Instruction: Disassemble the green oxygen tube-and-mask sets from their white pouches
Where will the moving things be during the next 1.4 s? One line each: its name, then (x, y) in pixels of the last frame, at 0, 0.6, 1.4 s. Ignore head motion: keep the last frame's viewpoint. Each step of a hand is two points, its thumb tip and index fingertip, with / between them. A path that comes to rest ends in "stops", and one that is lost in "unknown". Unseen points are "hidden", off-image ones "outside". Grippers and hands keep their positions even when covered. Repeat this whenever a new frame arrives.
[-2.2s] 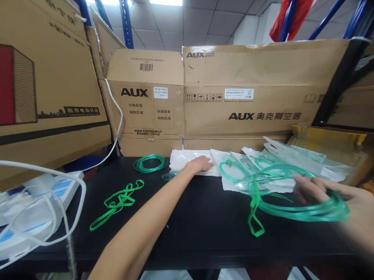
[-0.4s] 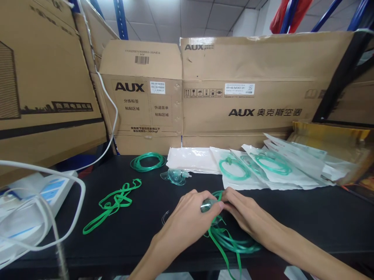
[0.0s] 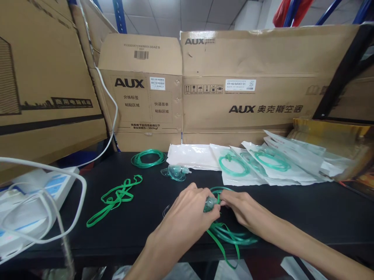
coiled green oxygen tube: (233, 222) (232, 214) (244, 200)
clear green oxygen mask: (209, 204) (186, 193) (184, 187)
green elastic strap: (225, 245) (200, 221) (201, 231)
left hand: (214, 205)/(213, 206) (194, 179)/(194, 191) (196, 176)/(194, 175)
right hand: (230, 204)/(224, 210) (226, 200)/(215, 192) (262, 196)/(250, 199)

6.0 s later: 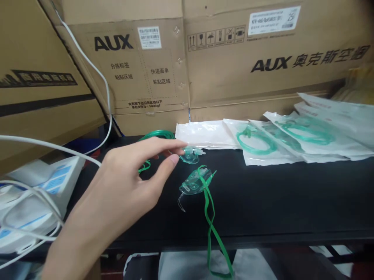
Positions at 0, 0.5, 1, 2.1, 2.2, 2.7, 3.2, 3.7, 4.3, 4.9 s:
clear green oxygen mask: (196, 180) (195, 182) (201, 181) (287, 142) (281, 144) (268, 157) (253, 166) (229, 172) (236, 195) (236, 189)
green elastic strap: (212, 226) (212, 226) (212, 226) (212, 174) (210, 176) (222, 204) (120, 187) stops
metal nose clip: (186, 187) (184, 188) hidden hidden hidden hidden hidden (221, 169) (224, 184) (225, 174)
left hand: (181, 157)/(187, 147) (188, 175)/(187, 172) (192, 182)/(194, 178) (197, 148)/(200, 154) (207, 149)/(211, 152) (224, 165)/(220, 179) (118, 161)/(117, 158) (228, 163)/(228, 174) (236, 182)/(231, 180) (239, 184)/(235, 186)

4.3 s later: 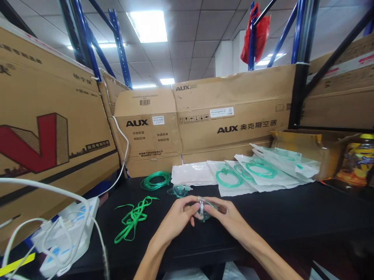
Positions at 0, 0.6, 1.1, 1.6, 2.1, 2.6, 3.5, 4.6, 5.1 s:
clear green oxygen mask: (203, 210) (205, 208) (209, 213) (207, 208) (208, 206) (187, 190) (182, 192) (185, 191) (185, 191)
metal nose clip: (202, 208) (204, 202) (202, 209) (194, 206) (176, 228) stops
white pouch: (279, 159) (279, 159) (279, 159) (279, 159) (279, 159) (279, 159) (279, 159) (280, 157) (264, 155)
coiled green oxygen tube: hidden hidden hidden hidden hidden hidden hidden (282, 160) (265, 157)
left hand: (204, 203)/(206, 205) (208, 206)/(208, 209) (207, 216)/(209, 203) (197, 213)/(197, 206) (183, 235)/(181, 230) (180, 189)/(182, 184) (179, 192)/(180, 184) (180, 187)/(182, 181) (177, 184)/(180, 180)
right hand: (206, 205)/(199, 198) (207, 204)/(201, 197) (207, 201)/(206, 202) (205, 204)/(205, 201) (206, 204)/(209, 199) (190, 186)/(190, 181) (186, 195)/(183, 187) (299, 152)/(298, 152) unknown

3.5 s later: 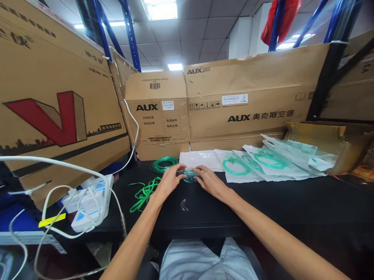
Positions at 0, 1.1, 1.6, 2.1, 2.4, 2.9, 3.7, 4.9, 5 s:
white pouch: (290, 150) (292, 149) (275, 145) (256, 141) (219, 160) (190, 151) (196, 160) (201, 159) (201, 159)
coiled green oxygen tube: hidden (295, 151) (277, 147) (257, 142) (222, 160) (276, 152) (293, 158) (232, 201) (230, 202)
clear green oxygen mask: hidden hidden hidden (238, 129) (202, 150) (255, 141) (257, 145) (205, 194) (203, 192)
green elastic strap: hidden hidden hidden hidden hidden (259, 138) (254, 143) (196, 200) (195, 196)
left hand: (186, 175)/(188, 168) (187, 170)/(189, 165) (185, 167)/(188, 164) (184, 151)/(188, 154) (193, 149)/(194, 153) (173, 148)/(171, 150) (214, 167)/(211, 162) (195, 154)/(194, 153) (196, 151)/(197, 152)
right hand: (193, 178)/(190, 171) (315, 144)/(313, 144) unknown

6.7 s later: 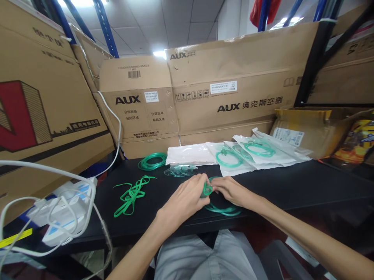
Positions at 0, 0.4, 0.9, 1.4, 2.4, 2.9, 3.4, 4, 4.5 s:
coiled green oxygen tube: (223, 201) (221, 200) (217, 194) (220, 197) (225, 201) (180, 141) (151, 159) stops
clear green oxygen mask: (206, 187) (195, 187) (191, 186) (193, 189) (189, 191) (189, 191) (189, 191) (186, 188) (196, 174)
green elastic strap: (206, 190) (196, 186) hidden hidden hidden (190, 181) (190, 181) (186, 179) (196, 193)
left hand: (206, 197)/(209, 191) (202, 191)/(201, 184) (198, 178)/(196, 182) (200, 181)/(203, 182) (222, 188)/(214, 185) (171, 140)/(170, 144) (146, 151)/(142, 151) (180, 194)/(182, 183) (196, 174)/(198, 178)
right hand: (213, 186)/(213, 196) (211, 186)/(207, 189) (222, 182)/(217, 181) (226, 185)/(221, 189) (229, 173)/(229, 172) (246, 167)/(243, 167) (241, 169)/(238, 168) (190, 198)/(183, 181) (199, 169)/(192, 171)

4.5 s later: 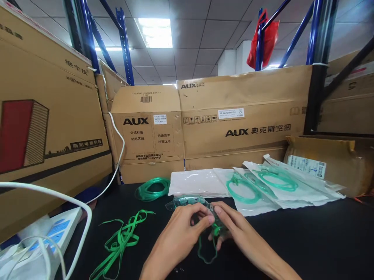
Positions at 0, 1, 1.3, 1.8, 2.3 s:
clear green oxygen mask: (215, 220) (238, 204) (226, 210) (230, 205) (229, 209)
green elastic strap: (209, 245) (214, 222) (209, 247) (215, 247) (214, 252)
left hand: (210, 216)/(212, 221) (206, 214)/(203, 223) (220, 220)/(220, 223) (211, 208)/(213, 211) (217, 214)/(216, 223)
right hand: (214, 209)/(203, 210) (229, 195)/(226, 198) (216, 217)/(212, 206) (227, 206)/(221, 199) (225, 210)/(218, 208)

